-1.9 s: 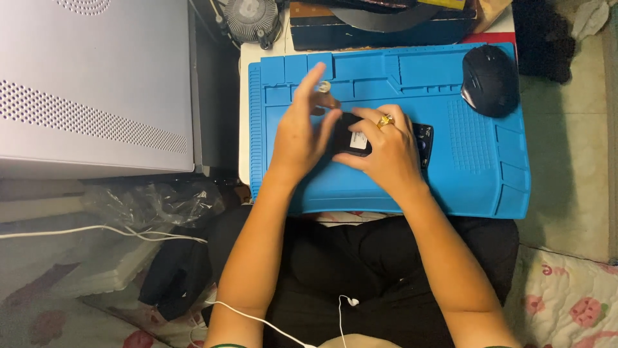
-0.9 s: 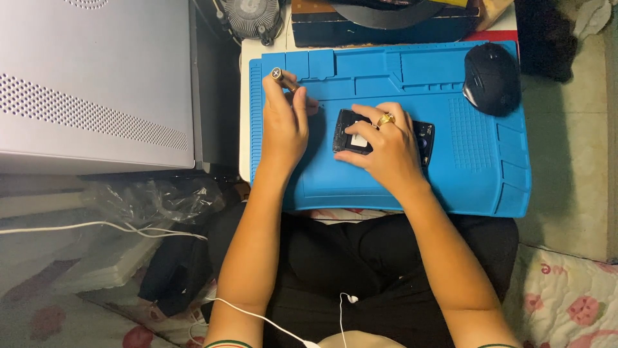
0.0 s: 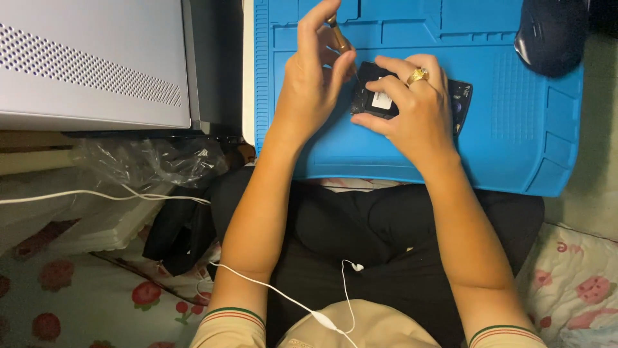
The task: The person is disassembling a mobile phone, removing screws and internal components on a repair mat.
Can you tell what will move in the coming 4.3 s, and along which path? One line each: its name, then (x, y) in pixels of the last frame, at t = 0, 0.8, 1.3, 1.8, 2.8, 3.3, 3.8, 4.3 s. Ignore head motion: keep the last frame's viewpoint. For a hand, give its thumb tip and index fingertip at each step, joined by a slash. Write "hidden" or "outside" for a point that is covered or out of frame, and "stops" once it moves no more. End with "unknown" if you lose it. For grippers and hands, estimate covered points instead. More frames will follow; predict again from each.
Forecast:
gold precision screwdriver: (339, 37) (363, 57) (359, 53) (338, 47) (362, 62) (347, 55) stops
left hand: (349, 52)/(336, 4) (357, 69)/(381, 30) (362, 65)/(373, 23) (351, 53)/(335, 24) (358, 70)/(374, 36) (356, 61)/(359, 21) (373, 71)/(389, 50) (351, 65)/(352, 28)

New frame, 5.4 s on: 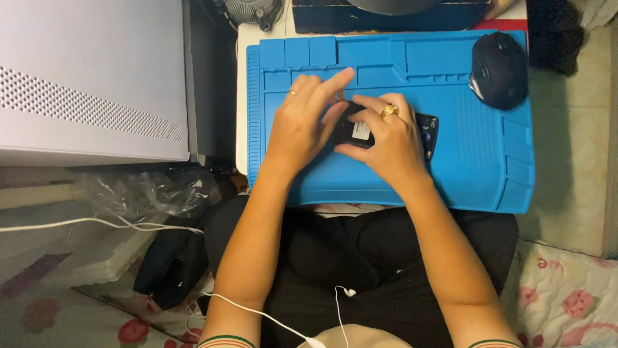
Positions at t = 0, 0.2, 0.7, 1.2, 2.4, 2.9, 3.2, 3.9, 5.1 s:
gold precision screwdriver: (340, 95) (341, 95) (339, 92) (305, 80) (318, 90) (323, 94) (340, 101) (338, 98) (300, 79)
left hand: (343, 101)/(350, 72) (339, 104)/(351, 76) (337, 106)/(347, 69) (315, 84)/(310, 81) (325, 97)/(314, 72) (330, 104)/(326, 75) (337, 111)/(352, 81) (341, 107)/(352, 79) (311, 81)/(308, 83)
right hand: (334, 142)/(354, 122) (338, 146)/(352, 120) (338, 147)/(353, 121) (337, 148)/(352, 116) (334, 145)/(347, 111) (335, 144)/(347, 111) (340, 145)/(346, 107) (338, 141)/(349, 112) (338, 144)/(337, 123)

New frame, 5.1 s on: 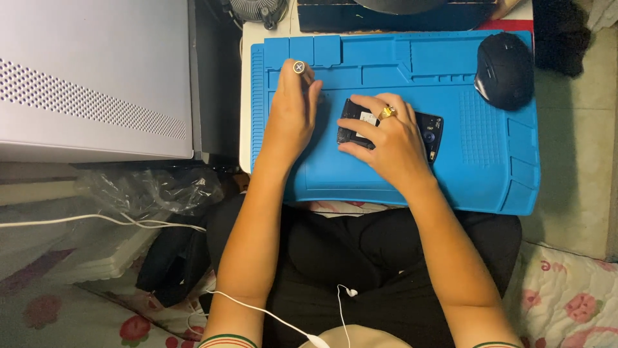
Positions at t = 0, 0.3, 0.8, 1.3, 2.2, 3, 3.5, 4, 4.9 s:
gold precision screwdriver: (305, 79) (296, 81) (321, 94) (334, 97) (351, 106) (309, 82) (297, 80) (308, 82) (306, 81)
left hand: (316, 81)/(313, 83) (307, 79)/(304, 79) (332, 102)/(322, 93) (341, 110)/(337, 77) (353, 118)/(369, 83) (318, 85)/(314, 84) (309, 79)/(301, 82) (320, 85)/(312, 83) (318, 85)/(311, 84)
right hand: (342, 145)/(341, 124) (341, 144)/(349, 120) (348, 134)/(355, 111) (349, 134)/(355, 110) (351, 134)/(359, 112) (348, 136)/(347, 128) stops

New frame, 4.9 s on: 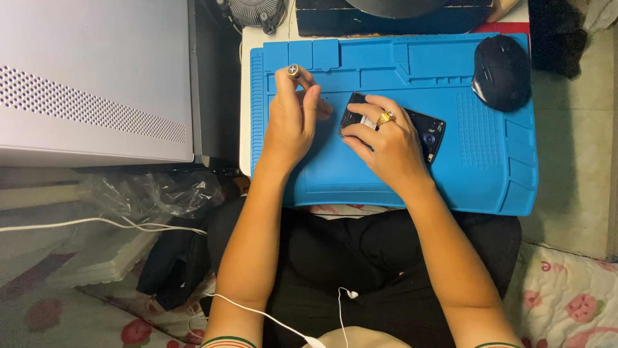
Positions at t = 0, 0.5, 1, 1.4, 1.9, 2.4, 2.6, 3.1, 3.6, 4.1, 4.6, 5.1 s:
gold precision screwdriver: (304, 84) (316, 90) (319, 89) (317, 94) (319, 105) (322, 100) (329, 102) hidden hidden hidden (345, 103) (309, 84)
left hand: (315, 88)/(309, 87) (333, 94)/(322, 86) (331, 94)/(321, 79) (327, 99)/(318, 73) (328, 104)/(318, 104) (332, 106)/(320, 96) (336, 110)/(333, 89) (342, 106)/(355, 92) (347, 104)/(358, 91) (345, 108)/(354, 91) (347, 111)/(357, 84) (318, 89)/(306, 81)
right hand: (346, 136)/(347, 132) (345, 132)/(349, 133) (344, 132)/(348, 133) (344, 134)/(343, 134) (351, 135)/(351, 118) stops

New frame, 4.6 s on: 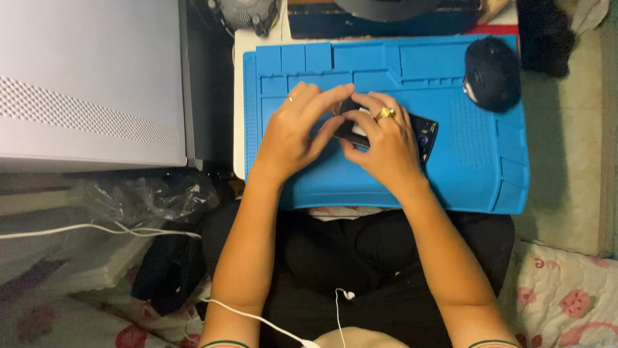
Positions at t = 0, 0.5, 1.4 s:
gold precision screwdriver: (338, 107) (301, 88) (276, 89)
left hand: (339, 115)/(349, 88) (311, 93)/(299, 86) (259, 79)/(252, 72)

